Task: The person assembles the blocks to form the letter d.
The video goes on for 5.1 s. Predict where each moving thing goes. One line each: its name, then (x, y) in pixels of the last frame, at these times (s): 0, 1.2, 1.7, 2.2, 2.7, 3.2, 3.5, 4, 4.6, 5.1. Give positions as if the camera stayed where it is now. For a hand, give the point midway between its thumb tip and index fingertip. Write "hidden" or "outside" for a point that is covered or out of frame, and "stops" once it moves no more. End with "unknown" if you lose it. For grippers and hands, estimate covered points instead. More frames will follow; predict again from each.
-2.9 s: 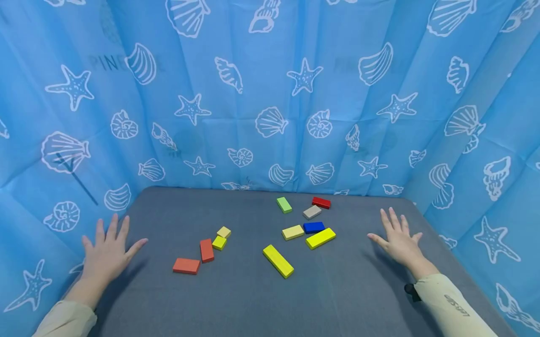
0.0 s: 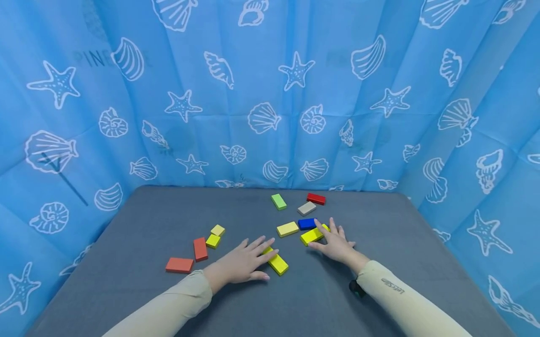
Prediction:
long yellow block: (275, 260) (274, 260) (267, 276) (266, 286) (266, 284) (268, 293) (266, 301) (267, 300) (269, 305) (269, 304)

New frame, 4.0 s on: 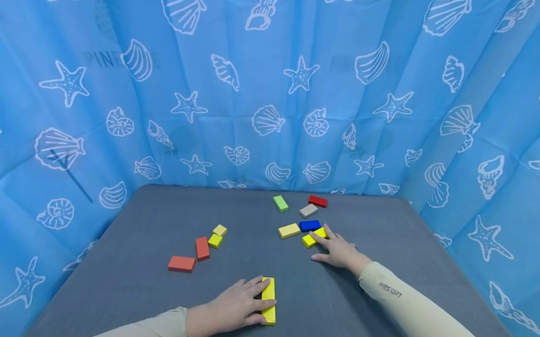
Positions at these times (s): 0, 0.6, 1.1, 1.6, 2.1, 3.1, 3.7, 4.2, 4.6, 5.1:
long yellow block: (315, 237) (315, 237) (315, 237) (316, 237) (316, 239) (282, 254) (274, 257) (268, 263) stops
left hand: (278, 314) (280, 318) (277, 320) (276, 323) (275, 324) (271, 326) (272, 325) (272, 326) (272, 325) (272, 319)

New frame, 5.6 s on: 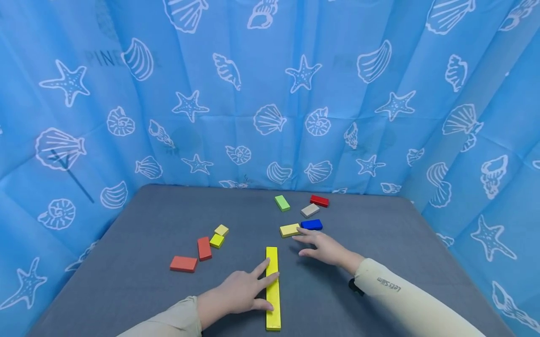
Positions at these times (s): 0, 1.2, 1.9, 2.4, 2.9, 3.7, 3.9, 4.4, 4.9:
blue block: (311, 225) (309, 226) (311, 226) (300, 238) (289, 238) (278, 230) (281, 229) (271, 234) (272, 236)
right hand: (300, 247) (314, 229) (315, 227) (307, 233) (296, 230) (283, 221) (283, 224) (277, 230) (278, 231)

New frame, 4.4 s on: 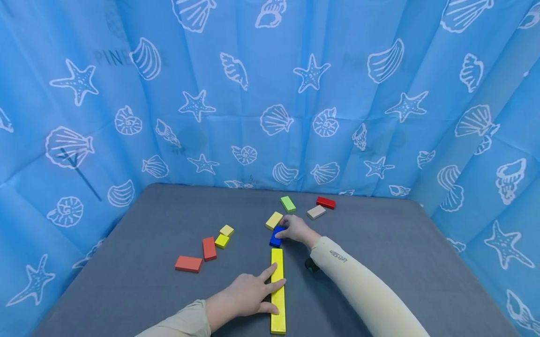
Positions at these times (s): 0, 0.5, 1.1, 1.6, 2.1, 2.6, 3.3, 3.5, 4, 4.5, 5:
right hand: (282, 231) (283, 233) (283, 238) (283, 238) (286, 220) (279, 218) (283, 210) (285, 213) (282, 218) stops

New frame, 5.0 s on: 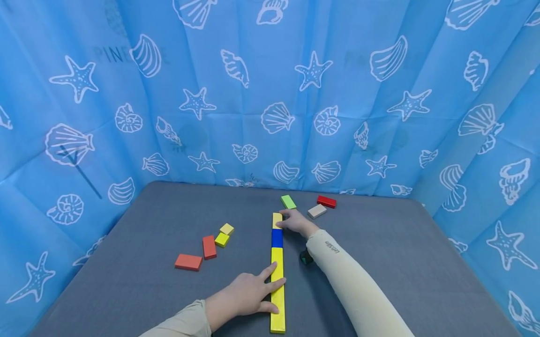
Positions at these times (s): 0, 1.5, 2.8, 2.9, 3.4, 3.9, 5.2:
beige-gray block: (317, 211) (317, 211) (317, 211) (317, 211) (318, 212) (311, 213) (261, 242)
left hand: (290, 298) (289, 294) (322, 217) (325, 218) (326, 220) (317, 219) (267, 251)
right hand: (283, 218) (298, 238) (278, 302) stops

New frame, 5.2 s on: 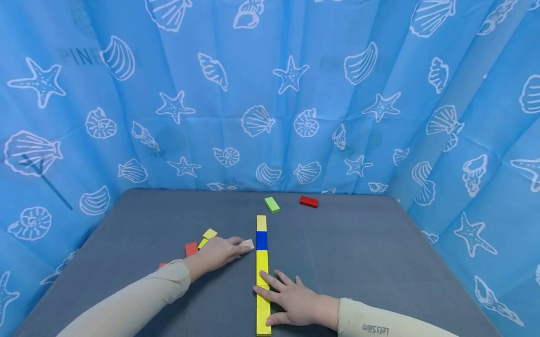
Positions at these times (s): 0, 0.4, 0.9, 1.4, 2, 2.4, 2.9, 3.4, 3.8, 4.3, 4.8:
dark red block: (309, 201) (309, 201) (309, 201) (309, 201) (309, 201) (309, 201) (304, 208) (300, 213) (296, 217) (271, 222) (234, 237)
left hand: (251, 253) (254, 254) (254, 253) (268, 234) (301, 214) (315, 210) (306, 217) (300, 219) (297, 218) (272, 223) (236, 240)

